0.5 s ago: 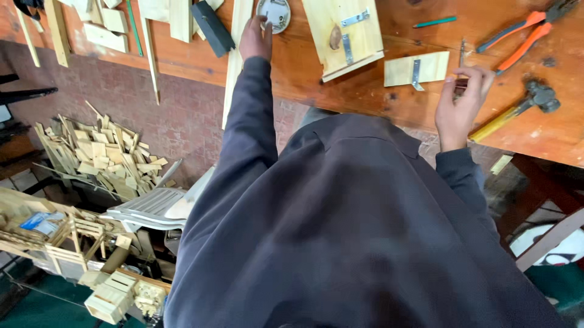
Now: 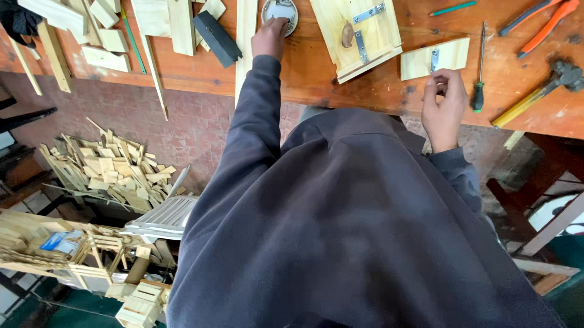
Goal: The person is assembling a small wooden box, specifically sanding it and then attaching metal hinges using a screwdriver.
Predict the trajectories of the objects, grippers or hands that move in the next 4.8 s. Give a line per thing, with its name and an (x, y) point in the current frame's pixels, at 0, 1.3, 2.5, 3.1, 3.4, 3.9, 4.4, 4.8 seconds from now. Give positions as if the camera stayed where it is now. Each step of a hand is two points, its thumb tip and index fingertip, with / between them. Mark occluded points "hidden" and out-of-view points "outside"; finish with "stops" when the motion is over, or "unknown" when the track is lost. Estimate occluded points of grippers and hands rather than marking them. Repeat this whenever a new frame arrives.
small screw: hidden (376, 90) (441, 74) (440, 72) (440, 71) (435, 71) (432, 73) (432, 74)
left hand: (284, 24)/(284, 23) (371, 92)/(372, 89) (426, 90)/(425, 45) (425, 78)/(431, 48) (427, 76)/(433, 47) (424, 77)/(428, 48) (435, 67)/(428, 69) (434, 69)/(430, 70)
right hand: (432, 79)/(432, 77) (391, 107)/(394, 99) (445, 72)/(441, 72) (444, 67)/(439, 73) (443, 67)/(440, 74) (440, 68)/(437, 73) (437, 65)/(437, 70) (472, 81)/(486, 83)

